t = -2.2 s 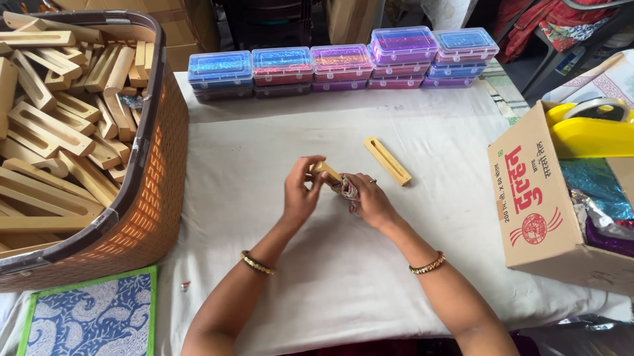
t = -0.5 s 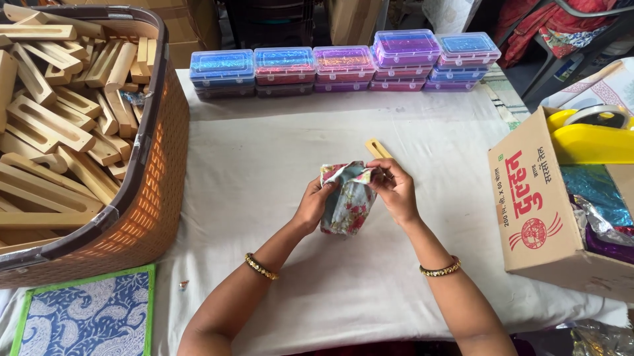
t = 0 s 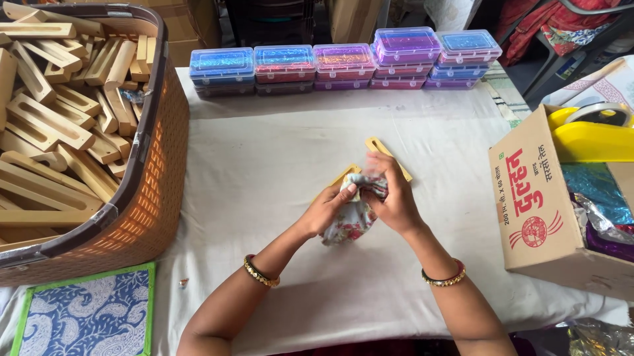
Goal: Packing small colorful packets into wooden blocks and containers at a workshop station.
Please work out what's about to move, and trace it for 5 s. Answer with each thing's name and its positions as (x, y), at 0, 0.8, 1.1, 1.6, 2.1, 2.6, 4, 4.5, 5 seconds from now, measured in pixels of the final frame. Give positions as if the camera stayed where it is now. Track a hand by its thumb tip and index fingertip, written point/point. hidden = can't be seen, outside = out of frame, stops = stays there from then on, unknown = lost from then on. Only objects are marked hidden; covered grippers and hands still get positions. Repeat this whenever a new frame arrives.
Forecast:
slotted wooden block: (342, 180) (342, 180) (342, 180) (347, 185) (354, 181) (370, 185) (372, 171) (349, 169) (340, 193)
floral cloth: (353, 208) (338, 193) (378, 171) (340, 190) (349, 183) (395, 162) (373, 173) (396, 164) (348, 200)
left hand: (354, 188)/(365, 189) (322, 175)/(336, 162) (335, 178)/(333, 161) (331, 199)/(334, 197) (336, 195)/(341, 192) (351, 208)/(355, 201) (353, 200)/(351, 180) (336, 186)/(332, 169) (332, 201)/(330, 192)
right hand: (363, 190)/(368, 170) (335, 215)/(337, 185) (380, 180)/(374, 165) (342, 199)/(327, 181) (345, 192)/(330, 183) (391, 164)/(388, 151) (375, 181)/(380, 159) (404, 171)/(401, 152) (353, 198)/(343, 190)

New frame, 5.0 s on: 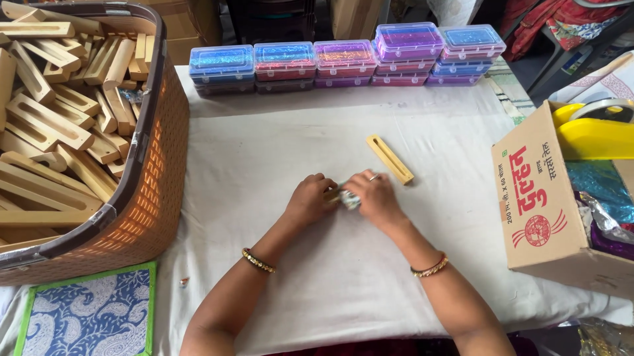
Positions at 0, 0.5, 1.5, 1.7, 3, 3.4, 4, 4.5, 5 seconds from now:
slotted wooden block: (342, 192) (353, 187) (354, 187) (349, 187) (334, 174) (356, 199) (292, 172) (296, 178) (296, 178)
slotted wooden block: (389, 159) (389, 159) (389, 159) (389, 159) (389, 159) (389, 159) (389, 159) (348, 179) (360, 185)
floral cloth: (350, 198) (345, 201) (338, 197) (364, 185) (369, 172) (385, 169) (387, 160) (375, 178) (339, 191)
left hand: (334, 199)/(332, 190) (334, 204)/(330, 191) (324, 189)/(327, 164) (331, 196)/(331, 171) (296, 157)/(304, 160) (358, 193)/(365, 190) (295, 166)/(293, 154) (329, 176)/(325, 157) (334, 184)/(332, 176)
right hand: (356, 196)/(345, 188) (344, 199)/(338, 193) (349, 195)/(332, 180) (373, 189)/(358, 173) (358, 181)/(365, 154) (376, 170)/(379, 152) (392, 168)/(390, 146) (376, 186)/(365, 166) (348, 195)/(333, 171)

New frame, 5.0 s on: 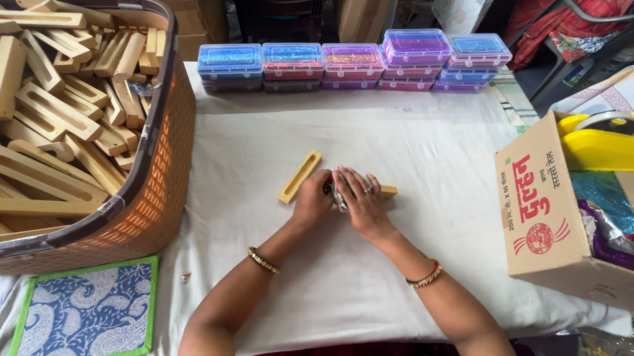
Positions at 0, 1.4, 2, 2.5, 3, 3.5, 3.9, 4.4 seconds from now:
slotted wooden block: (363, 188) (358, 186) (348, 194) (347, 188) stops
floral cloth: (342, 194) (379, 173) (370, 189) (364, 193) (364, 192) (361, 198) (368, 194) (380, 190)
left hand: (337, 187)/(334, 179) (349, 193)/(355, 181) (358, 194)/(352, 166) (348, 185)/(351, 165) (345, 182)/(352, 164) (345, 186)/(350, 168) (350, 189)/(355, 173) (348, 189)/(348, 171)
right hand: (350, 197)/(336, 173) (367, 182)/(383, 161) (359, 189)/(360, 183) (361, 194)/(357, 184) (359, 194)/(358, 182) (357, 195)/(360, 189) (364, 195)/(361, 186) (369, 188)/(374, 177)

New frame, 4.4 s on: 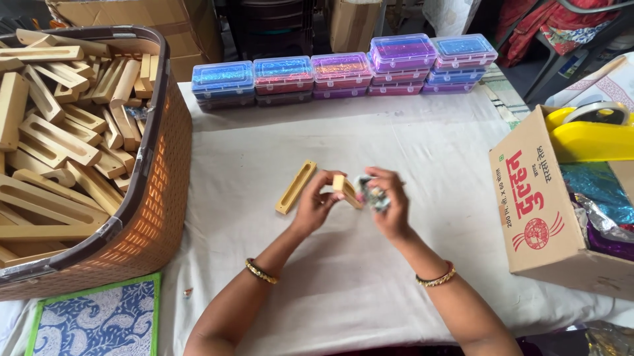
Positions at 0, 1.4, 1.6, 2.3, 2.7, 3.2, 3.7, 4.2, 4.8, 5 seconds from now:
slotted wooden block: (347, 191) (345, 220) (346, 214) (324, 174) (361, 192) (325, 163) (327, 169) (362, 187) (356, 189) (355, 180)
floral cloth: (374, 193) (356, 193) (355, 190) (362, 183) (387, 169) (337, 202) (369, 188) (384, 172) (382, 177) (371, 194)
left hand: (344, 194)/(343, 176) (341, 193)/(352, 188) (342, 193)/(352, 184) (289, 168)/(298, 166) (354, 198)/(363, 184) (329, 180)/(318, 154) (312, 169)/(306, 151) (356, 197)/(362, 189) (346, 192)/(355, 178) (346, 192)/(353, 175)
right hand: (364, 191)/(368, 180) (357, 196)/(349, 178) (355, 195)/(354, 170) (359, 191)/(355, 170) (384, 175)/(388, 152) (335, 209)/(336, 184) (357, 193)/(359, 177) (375, 177)/(381, 159) (382, 178)/(382, 160) (366, 184)/(370, 181)

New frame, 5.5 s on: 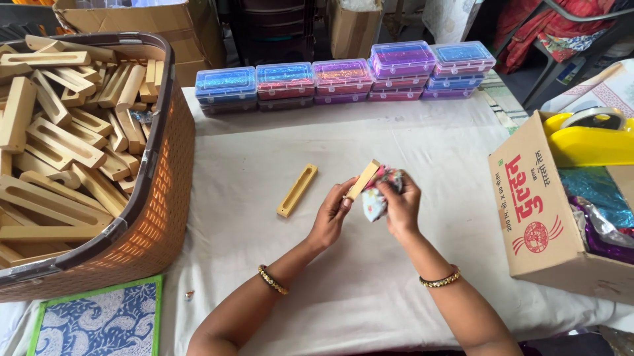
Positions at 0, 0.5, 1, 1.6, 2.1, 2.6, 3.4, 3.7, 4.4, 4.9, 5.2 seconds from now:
slotted wooden block: (361, 183) (358, 181) (352, 191) (358, 188) (346, 180) (357, 191) (360, 197) (342, 187) (331, 186) (339, 188) (329, 187)
floral cloth: (380, 193) (376, 198) (361, 190) (386, 183) (360, 200) (378, 194) (388, 184) (356, 205) (341, 218) (357, 205) (341, 215)
left hand: (351, 198)/(358, 179) (347, 194)/(354, 175) (354, 202)/(348, 196) (355, 200)/(354, 190) (337, 190)/(341, 172) (364, 210)/(355, 176) (354, 201)/(361, 183) (335, 193)/(339, 175) (324, 184)/(337, 175) (337, 191)/(345, 177) (324, 187)/(329, 174)
right hand: (380, 181)/(384, 178) (374, 185)/(378, 181) (358, 194)/(347, 191) (387, 180)/(388, 159) (355, 199)/(356, 183) (369, 189)/(363, 181) (380, 185)/(376, 170) (350, 205)/(349, 193) (338, 220)/(337, 209) (352, 200)/(355, 193) (325, 225)/(332, 208)

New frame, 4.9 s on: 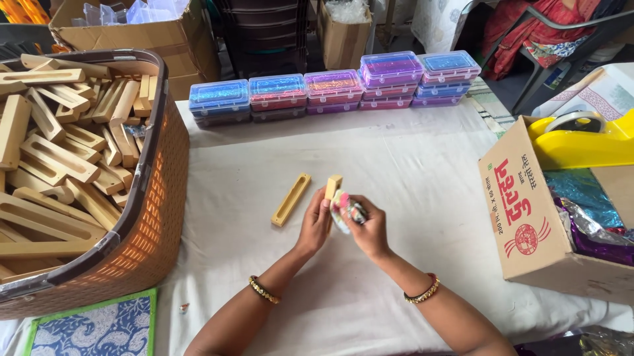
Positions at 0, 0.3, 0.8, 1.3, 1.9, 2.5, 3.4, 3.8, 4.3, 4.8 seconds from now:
slotted wooden block: (331, 195) (320, 195) (334, 197) (343, 214) (342, 197) (314, 195) (347, 196) (326, 194) (338, 193) (346, 198)
floral cloth: (349, 212) (333, 222) (353, 214) (333, 221) (362, 203) (339, 211) (361, 195) (353, 201) (350, 214) (362, 208)
left hand: (329, 199)/(336, 184) (316, 195)/(321, 181) (333, 201)/(338, 188) (337, 216)/(340, 203) (345, 204)/(345, 195) (315, 191)/(306, 182) (347, 209)/(346, 198) (326, 196)/(325, 184) (334, 204)/(337, 182) (343, 208)/(346, 187)
right hand: (344, 207)/(347, 199) (318, 233)/(324, 216) (343, 211)/(348, 205) (332, 226)/(327, 214) (362, 202)/(354, 186) (340, 216)/(330, 192) (356, 202)/(370, 177) (352, 206)/(354, 185) (345, 210)/(346, 206) (356, 203)/(361, 198)

